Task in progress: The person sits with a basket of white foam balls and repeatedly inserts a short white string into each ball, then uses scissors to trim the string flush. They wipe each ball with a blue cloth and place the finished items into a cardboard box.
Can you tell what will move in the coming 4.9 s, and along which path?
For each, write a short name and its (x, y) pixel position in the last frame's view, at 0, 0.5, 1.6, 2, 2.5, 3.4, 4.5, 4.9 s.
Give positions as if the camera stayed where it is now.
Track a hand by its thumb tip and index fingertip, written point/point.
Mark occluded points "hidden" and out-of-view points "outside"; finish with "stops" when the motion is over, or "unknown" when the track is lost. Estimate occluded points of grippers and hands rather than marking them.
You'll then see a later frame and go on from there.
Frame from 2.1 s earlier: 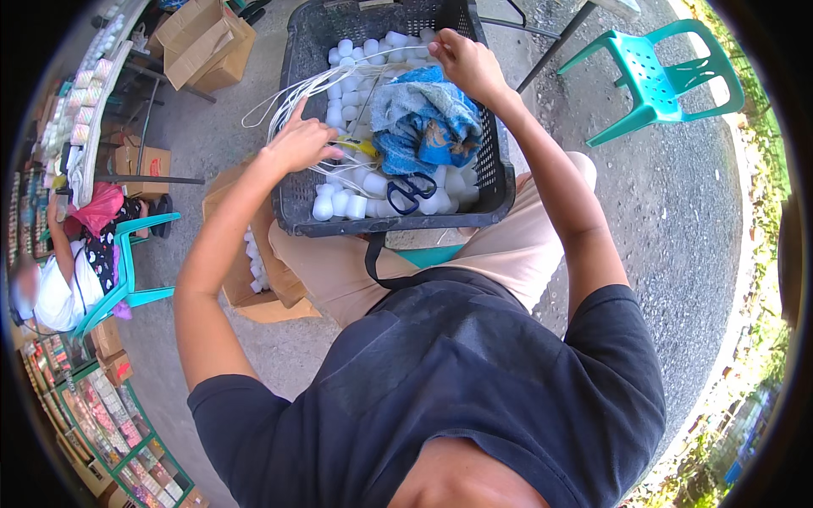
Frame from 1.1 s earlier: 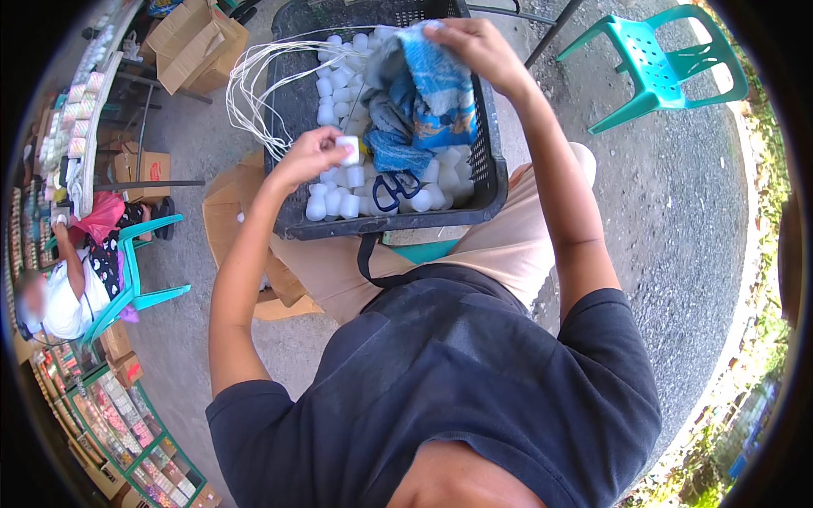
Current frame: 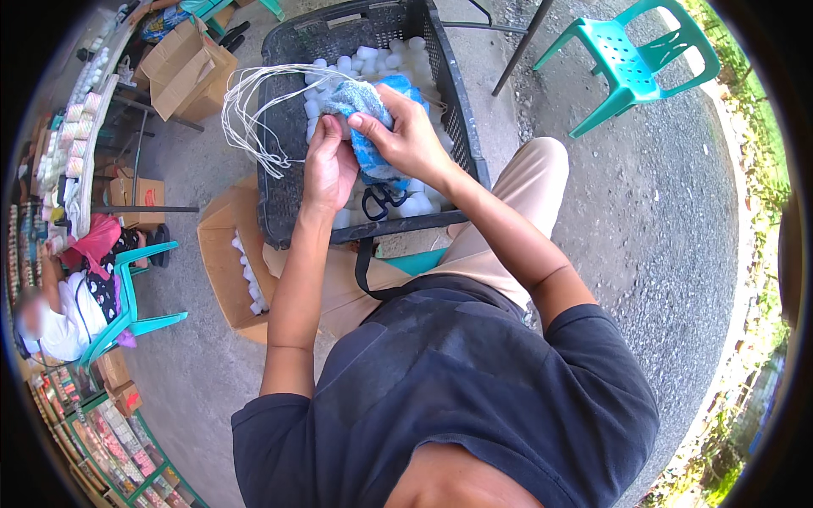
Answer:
blue cloth: (371, 121) (399, 121) (396, 127) (391, 128) (400, 125) (393, 126) (371, 128) (376, 127)
small white cylinder: (340, 126) (348, 130) (341, 134) (350, 135) (363, 133) (357, 129) (327, 129) (321, 128)
left hand: (330, 111)/(351, 101) (325, 135)/(348, 123) (306, 128)/(336, 121) (316, 125)/(344, 120) (327, 121)/(357, 118) (339, 131)/(344, 119) (320, 140)/(315, 126) (316, 137)/(320, 128)
right hand: (354, 122)/(362, 111) (381, 94)/(371, 93) (383, 104)/(377, 102) (369, 147)/(364, 121) (383, 142)/(377, 120) (370, 141)/(364, 122) (351, 125)/(357, 107) (368, 87)/(354, 101)

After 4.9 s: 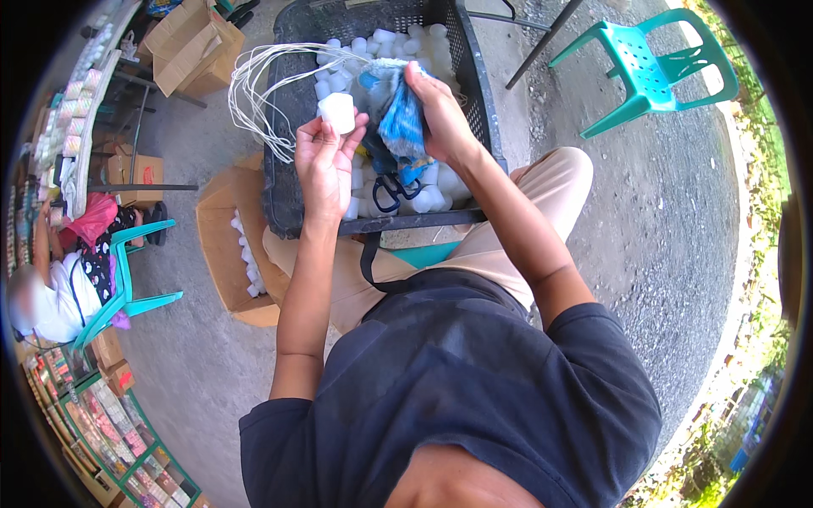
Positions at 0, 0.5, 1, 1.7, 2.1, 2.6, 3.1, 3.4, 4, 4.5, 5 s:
blue cloth: (398, 117) (413, 126) (413, 121) (400, 88) stops
small white cylinder: (337, 113) (378, 118) (333, 138) (357, 164) (333, 136) (340, 141) (324, 137) (338, 139) (349, 159) (345, 167) (343, 165)
left hand: (332, 122)/(336, 113) (361, 112)/(379, 104) (328, 133)/(333, 120) (352, 127)/(372, 141) (307, 136)/(338, 116) (307, 138)/(343, 124) (310, 138)/(325, 124) (337, 143)/(329, 124) (352, 151)/(344, 131) (334, 132)/(347, 132) (349, 135)/(339, 133)
right hand: (392, 74)/(374, 86) (393, 86)/(388, 88) (431, 85)/(419, 63) (389, 128)/(389, 120) (391, 153)/(387, 143) (380, 155)/(386, 145) (375, 149)/(367, 139) (370, 148)/(369, 131) (364, 103)/(355, 100) (365, 134)/(358, 132) (361, 134)/(359, 127)

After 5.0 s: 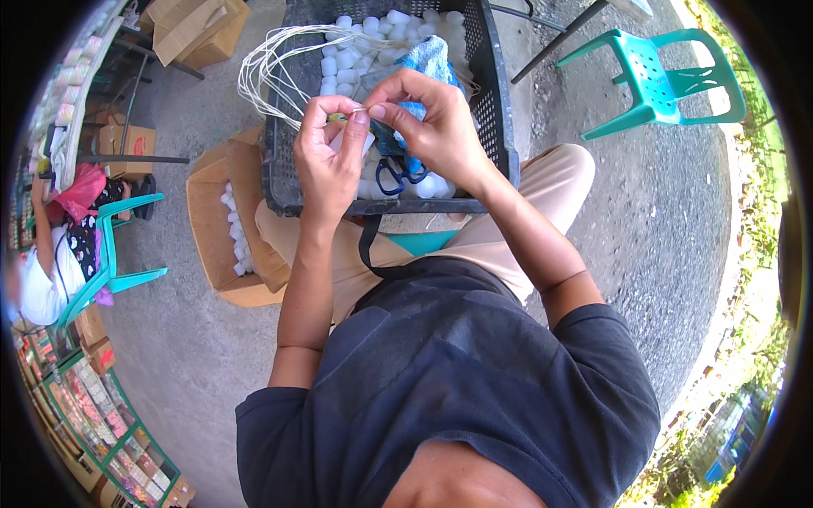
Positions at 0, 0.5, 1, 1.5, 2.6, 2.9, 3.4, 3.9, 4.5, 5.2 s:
blue-handled scissors: (396, 171) (396, 171) (396, 171) (396, 171) (396, 171) (390, 175) (445, 17) (420, 59) (477, 52) (425, 61)
small white cylinder: (356, 142) (342, 137) (338, 139) (364, 149) (280, 90) (311, 102) (342, 106) (346, 111) (347, 114) (344, 120)
left hand: (365, 111)/(354, 109) (365, 110)/(350, 110) (365, 111)/(355, 110) (347, 108)/(359, 105) (269, 99)/(290, 71) (321, 112)/(305, 83) (352, 113)/(342, 93) (350, 121)/(339, 97) (349, 133)/(350, 111) (343, 132)/(340, 104)
right hand: (378, 112)/(378, 103) (374, 113)/(373, 106) (372, 106)/(371, 107) (376, 125)/(384, 119) (368, 118)/(368, 113) (393, 169)/(392, 151) (398, 60)/outside (388, 84)/(411, 24) (399, 102)/(428, 37) (394, 103)/(404, 48)

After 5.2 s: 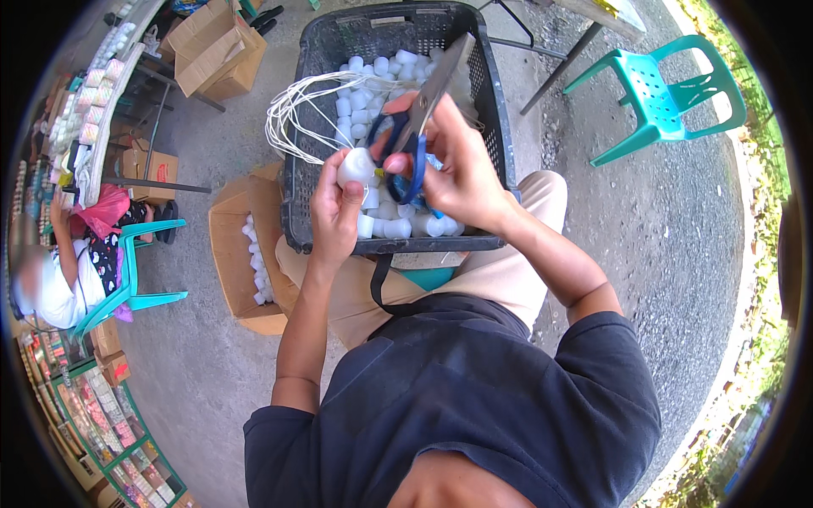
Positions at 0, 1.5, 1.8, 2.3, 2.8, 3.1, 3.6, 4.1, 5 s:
blue cloth: (427, 140) (427, 140) (427, 140) (407, 160) (428, 144) (449, 142) (419, 161) (409, 164) (431, 164)
blue-handled scissors: (419, 121) (393, 196) (410, 216) stops
small white cylinder: (356, 169) (242, 203) (243, 276) hidden hidden hidden hidden hidden hidden
small white cylinder: hidden hidden hidden hidden hidden (375, 152) (375, 132) (384, 144) (401, 165)
left hand: (355, 181)/(352, 153) (248, 207)/(222, 201) (232, 278)/(235, 283) (252, 194)/(247, 190) (373, 205)/(372, 179) (370, 160)/(379, 139) (375, 138)/(389, 126) (364, 139)/(389, 129) (395, 168)/(388, 153)
right hand: (397, 157)/(404, 105) (386, 197)/(399, 176) (418, 214)/(420, 202) (413, 128)/(417, 118) (462, 75)/(454, 82) (464, 102)/(449, 98) (399, 149)/(396, 134) (390, 144)/(389, 135) (405, 135)/(392, 130)

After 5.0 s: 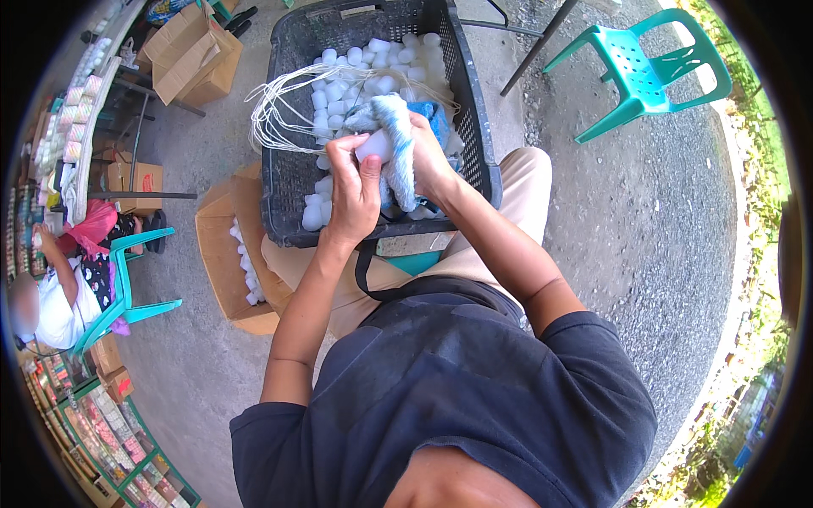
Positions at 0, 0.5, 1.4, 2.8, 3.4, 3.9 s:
blue cloth: (400, 142) (388, 139) (375, 126) stops
small white cylinder: (373, 149) (338, 86) (322, 191) (315, 183) (342, 165) (332, 184)
left hand: (367, 152)/(360, 138) (334, 83)/(357, 79) (320, 207)/(331, 172) (318, 195)/(300, 158) (348, 179)/(330, 145) (336, 187)/(328, 165)
right hand: (376, 119)/(363, 115) (380, 81)/(378, 70) (383, 156)/(370, 154) (369, 174)/(370, 166) (366, 180)/(365, 163) (359, 121)/(361, 118)

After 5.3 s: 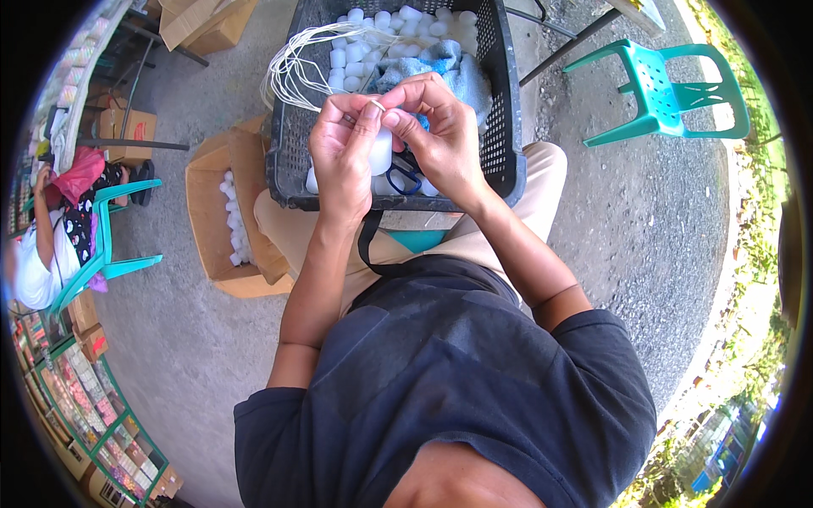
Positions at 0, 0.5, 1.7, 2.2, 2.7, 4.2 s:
blue-handled scissors: (403, 175) (403, 175) (403, 175) (400, 175) (465, 31) (492, 108)
coil of white string: (302, 66) (306, 65) (298, 68) (293, 73) (301, 71) (324, 61)
small white cylinder: (377, 150) (359, 136) (332, 74) (327, 119) (351, 115) (376, 125)
left hand: (374, 106)/(372, 103) (385, 106)/(378, 102) (307, 83)/(339, 47) (333, 129)/(325, 98) (359, 126)/(348, 99) (385, 138)/(371, 100)
right hand: (385, 114)/(386, 105) (390, 105)/(390, 108) (366, 94)/(376, 86) (402, 171)/(398, 149) (419, 81)/(432, 8) (437, 141)/(454, 68)

